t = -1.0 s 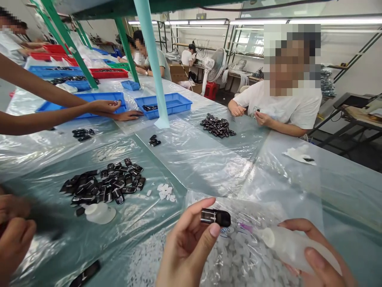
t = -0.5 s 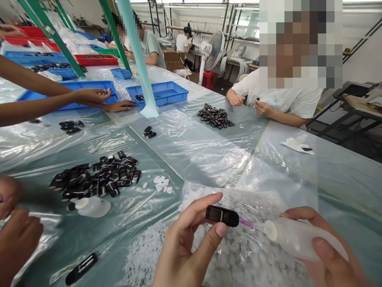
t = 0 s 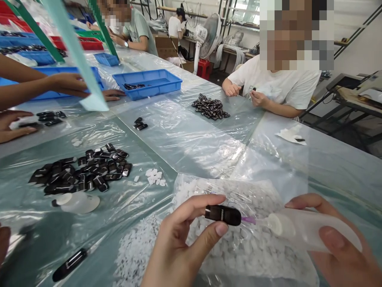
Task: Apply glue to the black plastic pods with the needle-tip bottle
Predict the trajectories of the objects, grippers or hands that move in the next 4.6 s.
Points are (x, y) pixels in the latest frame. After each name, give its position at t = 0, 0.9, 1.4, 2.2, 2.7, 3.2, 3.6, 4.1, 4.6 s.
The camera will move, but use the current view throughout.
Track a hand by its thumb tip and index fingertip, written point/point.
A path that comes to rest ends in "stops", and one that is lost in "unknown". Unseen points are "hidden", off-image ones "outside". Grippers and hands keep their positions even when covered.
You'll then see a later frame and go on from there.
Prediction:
black plastic pod: (223, 214) (232, 219) (233, 219) (252, 216) (253, 215) (256, 220) (256, 219) (254, 218) (243, 210)
translucent needle-tip glue bottle: (309, 230) hidden hidden (367, 236) (365, 231) (366, 231) (363, 228) (359, 225) (346, 216)
left hand: (227, 215)/(221, 202) (240, 220)/(233, 210) (241, 220)/(235, 210) (260, 219)/(257, 211) (262, 219)/(257, 210) (266, 225)/(259, 215) (265, 224)/(258, 212) (263, 222)/(257, 213) (251, 213)/(245, 205)

